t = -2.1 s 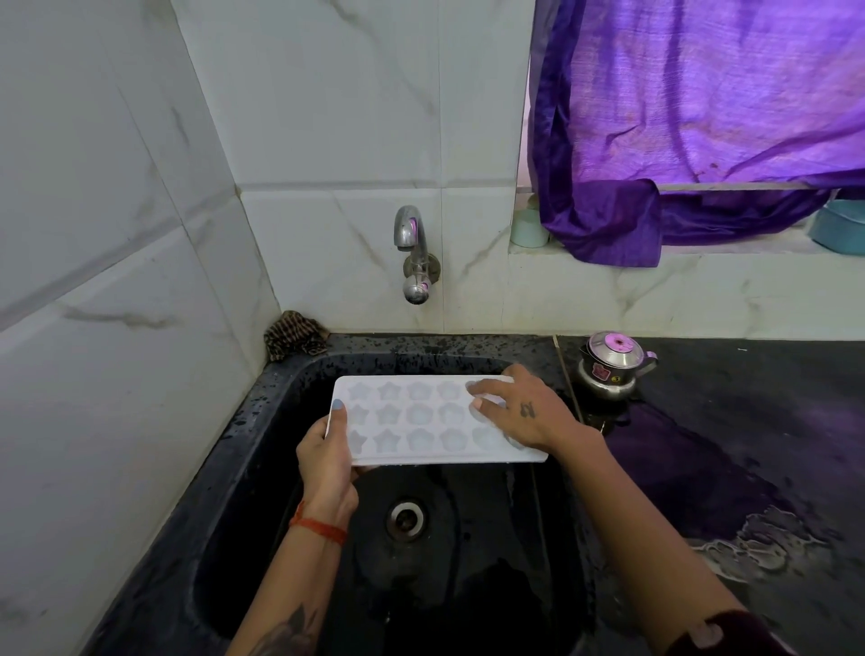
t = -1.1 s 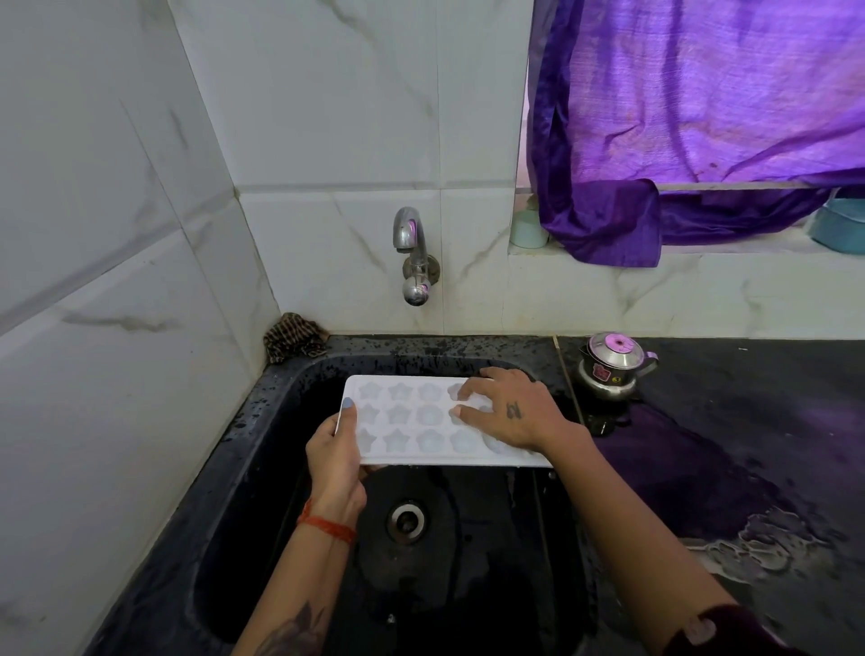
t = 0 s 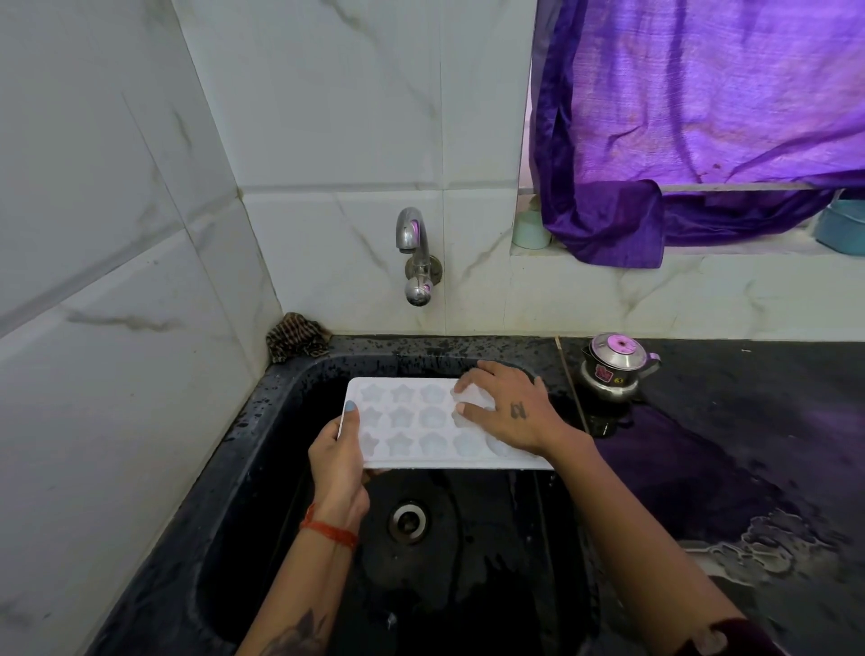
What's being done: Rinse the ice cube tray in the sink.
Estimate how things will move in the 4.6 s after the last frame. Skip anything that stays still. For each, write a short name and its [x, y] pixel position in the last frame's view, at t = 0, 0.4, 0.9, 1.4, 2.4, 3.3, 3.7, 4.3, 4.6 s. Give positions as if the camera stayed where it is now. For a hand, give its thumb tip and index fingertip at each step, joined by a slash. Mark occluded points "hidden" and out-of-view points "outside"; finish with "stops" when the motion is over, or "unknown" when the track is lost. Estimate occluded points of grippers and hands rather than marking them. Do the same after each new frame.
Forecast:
white ice cube tray: [445, 422] [450, 421] [449, 420] [453, 424] [461, 426] [469, 428] [474, 430] [474, 433] [456, 427]
left hand: [354, 400]/[368, 411] [357, 395]/[370, 403] [354, 394]/[368, 404] [362, 398]/[375, 408] [367, 396]/[382, 410] [374, 399]/[388, 410] [378, 401]/[392, 411] [377, 405]/[391, 412] [362, 402]/[377, 414]
right hand: [457, 400]/[454, 390] [425, 410]/[424, 395] [427, 401]/[421, 395] [429, 404]/[428, 401] [406, 408]/[408, 399] [394, 403]/[395, 391] [385, 407]/[389, 399] [387, 411]/[391, 404] [428, 402]/[431, 365]

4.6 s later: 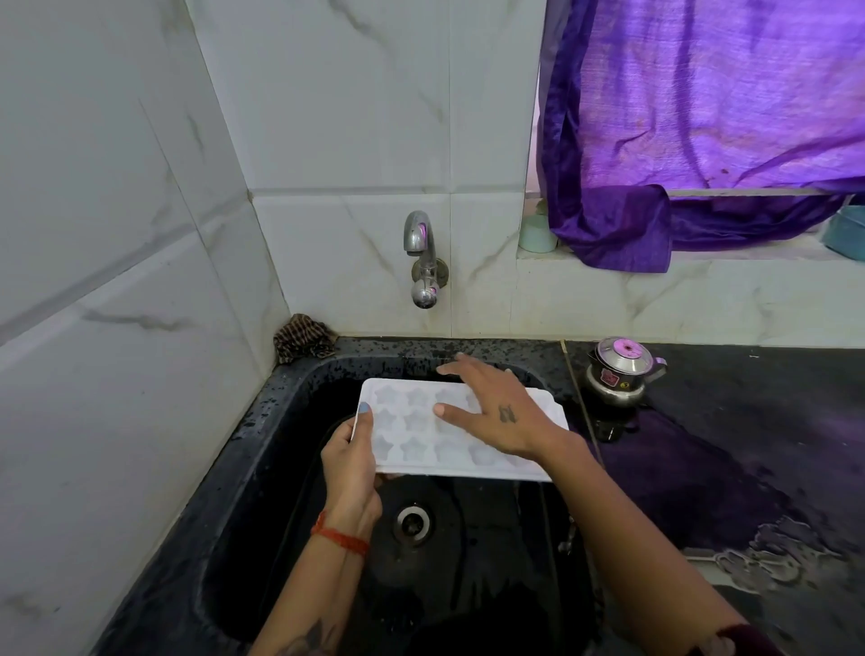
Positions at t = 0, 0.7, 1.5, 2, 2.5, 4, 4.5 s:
white ice cube tray: [461, 429] [432, 410] [429, 408] [434, 410] stops
left hand: [368, 403]/[383, 414] [339, 393]/[353, 404] [337, 391]/[351, 403] [342, 392]/[357, 406] [345, 391]/[359, 405] stops
right hand: [434, 403]/[437, 366] [489, 417]/[491, 399] [488, 417]/[489, 399] [492, 420]/[505, 406] [474, 416]/[471, 399] [474, 423]/[479, 411] [474, 424]/[479, 419]

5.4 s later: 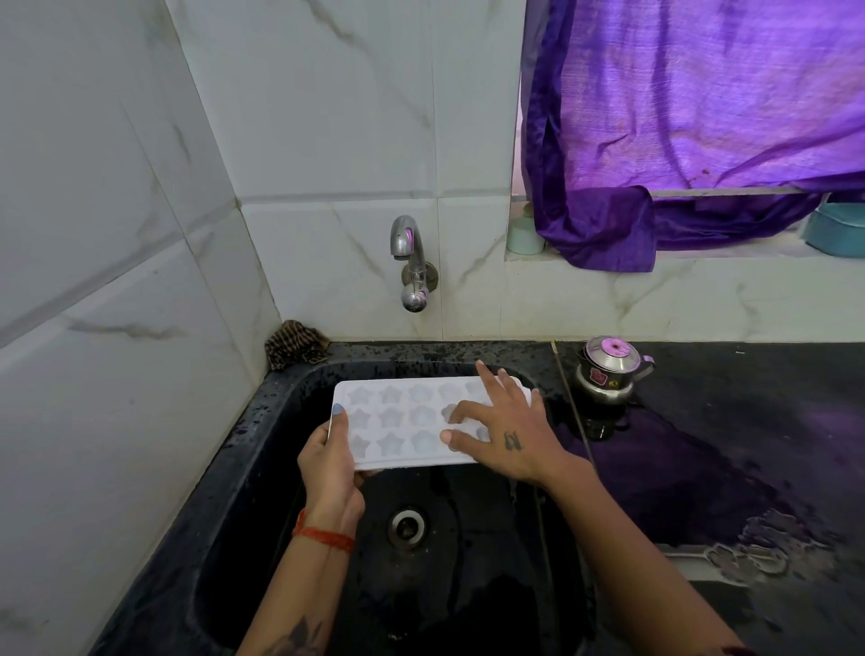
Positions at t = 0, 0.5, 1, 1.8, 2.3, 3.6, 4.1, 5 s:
white ice cube tray: [437, 421] [436, 420] [439, 420] [443, 416] [445, 416] [452, 420] [455, 423] [460, 424]
left hand: [341, 402]/[355, 414] [341, 401]/[354, 412] [343, 401]/[356, 415] [349, 397]/[362, 410] [351, 398]/[364, 409] [356, 401]/[370, 410] stops
right hand: [442, 430]/[447, 425] [442, 430]/[437, 416] [444, 433]/[453, 424] [416, 430]/[415, 414] [419, 430]/[417, 413] [400, 430]/[393, 417] [405, 430]/[400, 416] [406, 433]/[404, 422]

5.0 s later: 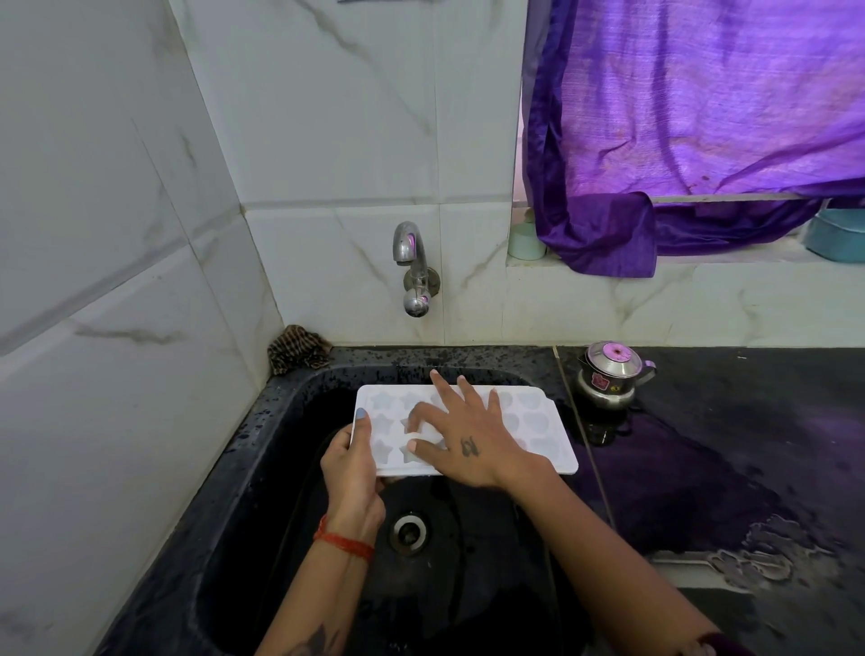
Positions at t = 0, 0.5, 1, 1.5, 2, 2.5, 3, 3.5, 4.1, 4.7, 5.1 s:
white ice cube tray: [462, 429] [468, 430] [469, 431] [469, 433] [444, 417] [430, 401] stops
left hand: [364, 406]/[377, 416] [371, 406]/[387, 417] [370, 405]/[389, 420] [371, 406]/[389, 419] [348, 399]/[364, 411] [334, 386]/[348, 398] stops
right hand: [408, 437]/[406, 426] [389, 441]/[373, 421] [389, 442]/[376, 420] [390, 443]/[385, 424] [430, 433]/[426, 403] [501, 411]/[512, 407] [497, 418]/[503, 423] [498, 421]/[493, 421] [501, 415]/[494, 413] [471, 427]/[477, 430] [474, 426]/[468, 421]

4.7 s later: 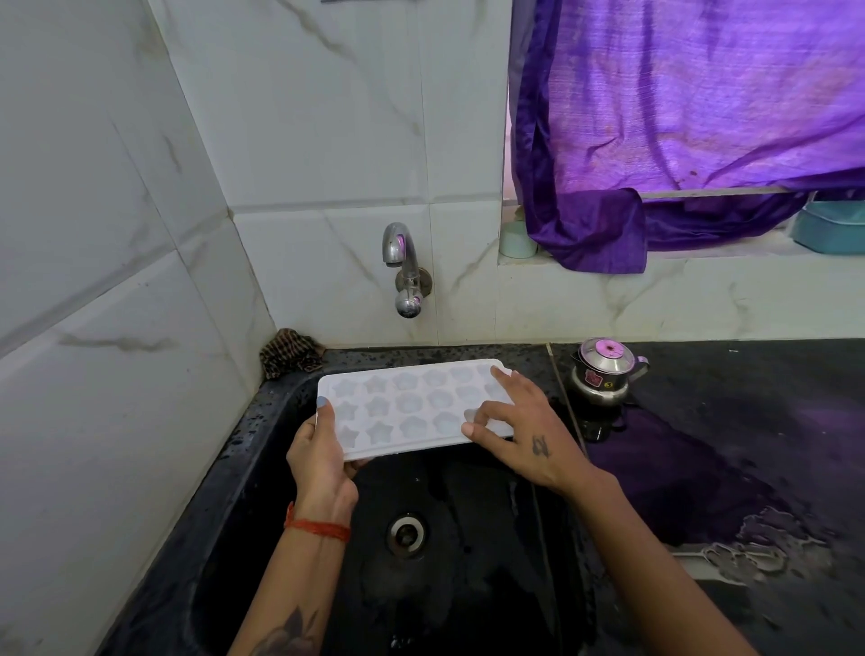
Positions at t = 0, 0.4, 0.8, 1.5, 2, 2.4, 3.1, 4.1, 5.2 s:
white ice cube tray: [424, 406] [425, 405] [428, 404] [433, 410] [432, 410] [433, 411] [438, 406] [440, 414] [446, 414]
left hand: [328, 391]/[343, 402] [327, 391]/[341, 401] [329, 389]/[344, 402] [335, 392]/[349, 403] [335, 393]/[348, 403] [337, 395]/[349, 405] [339, 391]/[352, 402] [342, 396]/[357, 407] [346, 397]/[363, 406]
right hand: [464, 428]/[471, 431] [467, 427]/[461, 422] [471, 426]/[479, 428] [443, 450]/[440, 429] [444, 444]/[443, 429] [448, 443]/[454, 438] [430, 432]/[426, 431] [421, 447]/[412, 438] [403, 437]/[400, 429]

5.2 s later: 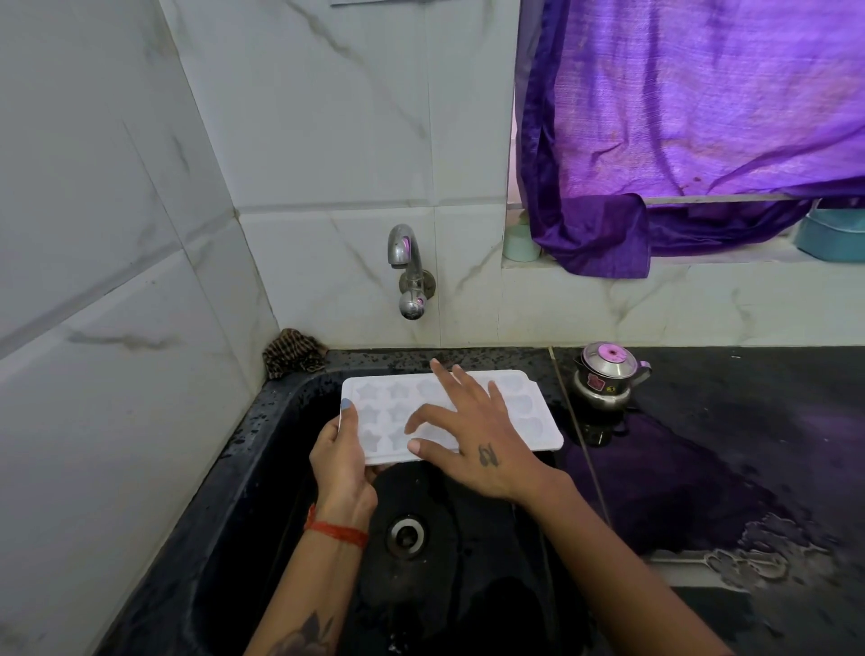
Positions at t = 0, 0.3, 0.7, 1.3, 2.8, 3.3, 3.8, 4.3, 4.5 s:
white ice cube tray: [449, 415] [452, 415] [453, 417] [461, 417] [452, 422] [454, 429] [443, 426] [434, 429] [432, 428]
left hand: [350, 397]/[366, 407] [352, 396]/[369, 405] [353, 398]/[369, 406] [361, 399]/[377, 409] [359, 410]/[370, 416] [358, 415]/[371, 412] [341, 416]/[360, 415] [332, 412]/[356, 417] [329, 417]/[354, 421]
right hand: [406, 437]/[404, 430] [395, 447]/[390, 443] [397, 447]/[390, 441] [384, 452]/[379, 432] [470, 411]/[497, 373] [364, 438]/[355, 399] [383, 465]/[362, 439] [469, 439]/[468, 397] [488, 419]/[524, 384]

